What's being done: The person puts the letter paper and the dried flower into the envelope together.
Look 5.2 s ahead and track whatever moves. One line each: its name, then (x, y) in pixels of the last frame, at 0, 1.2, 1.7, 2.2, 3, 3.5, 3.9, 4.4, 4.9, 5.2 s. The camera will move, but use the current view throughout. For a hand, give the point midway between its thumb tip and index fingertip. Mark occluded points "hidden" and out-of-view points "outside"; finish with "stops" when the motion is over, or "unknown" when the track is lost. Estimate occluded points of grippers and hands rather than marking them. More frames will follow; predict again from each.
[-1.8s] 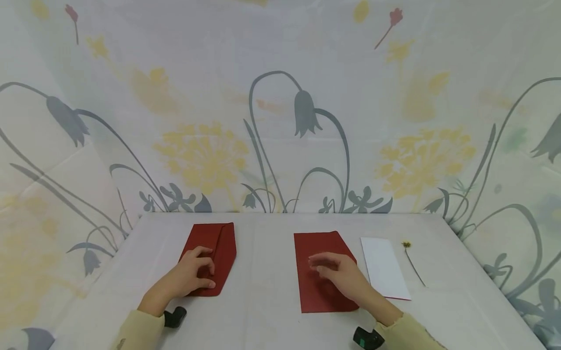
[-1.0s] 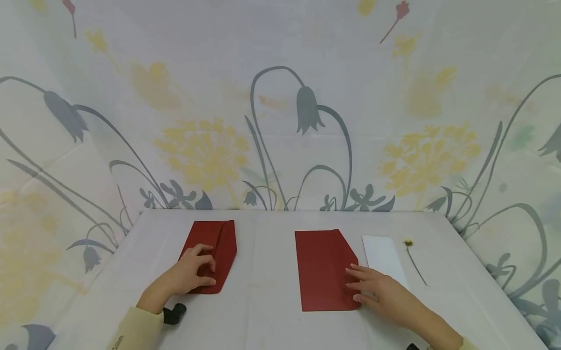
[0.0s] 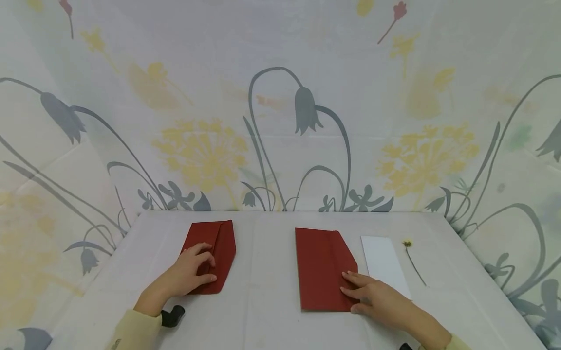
left hand: (218, 272) (304, 268) (313, 271) (314, 270) (325, 275) (329, 276) (328, 277) (334, 276) stops

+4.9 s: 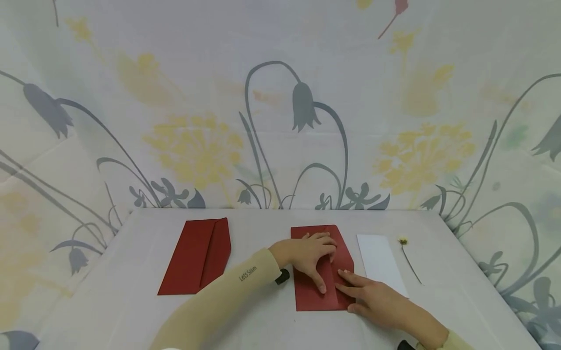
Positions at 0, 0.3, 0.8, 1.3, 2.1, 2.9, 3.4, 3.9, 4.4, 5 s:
right hand: (342, 295) (342, 295) (341, 294) (345, 292) (398, 253) (394, 259) (388, 261) (387, 262) (392, 258) (395, 257)

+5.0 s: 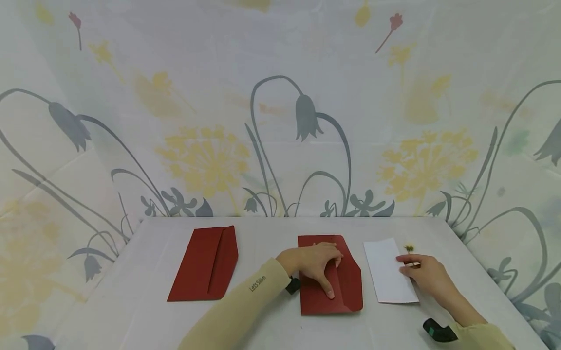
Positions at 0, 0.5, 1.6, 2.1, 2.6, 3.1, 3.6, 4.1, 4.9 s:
white letter paper: (390, 270) (392, 269) (380, 253) (361, 266) (358, 272) (352, 271) (346, 273) (341, 273) (339, 273)
right hand: (401, 263) (405, 260) (395, 248) (376, 262) (371, 268) (365, 267) (358, 267) (350, 270) (343, 270)

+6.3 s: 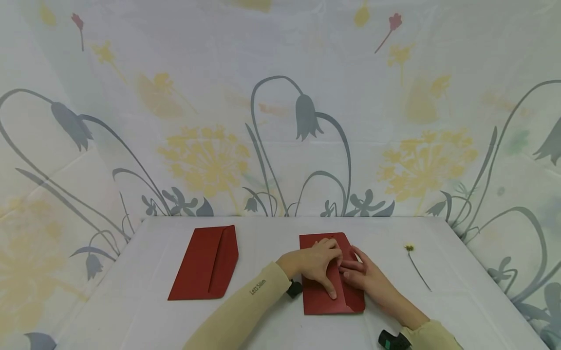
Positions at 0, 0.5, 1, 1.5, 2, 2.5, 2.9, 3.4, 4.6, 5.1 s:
dried yellow flower: (416, 268) (416, 268) (416, 268) (416, 268) (416, 268) (416, 268) (417, 269) (412, 268) (405, 261) (383, 262)
right hand: (349, 257) (346, 260) (351, 264) (371, 265) (408, 260) (426, 264) (416, 270) (416, 272) (411, 267) (386, 271)

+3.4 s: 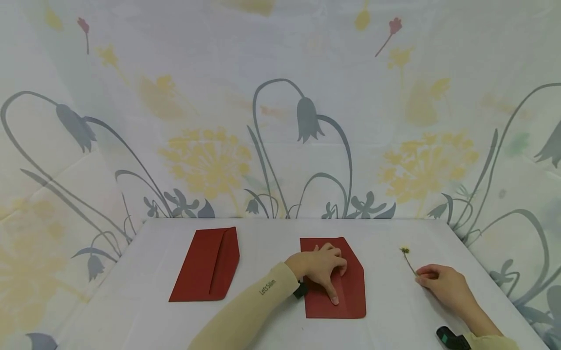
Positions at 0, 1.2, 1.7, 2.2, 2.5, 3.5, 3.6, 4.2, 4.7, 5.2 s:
dried yellow flower: (414, 270) (407, 263) (384, 264) (364, 260) (358, 259) (349, 265) (348, 267) (343, 276) hidden hidden
right hand: (417, 274) (412, 269) (387, 273) (364, 270) (355, 269) (350, 273) (349, 274) (345, 281) (342, 271) (344, 260)

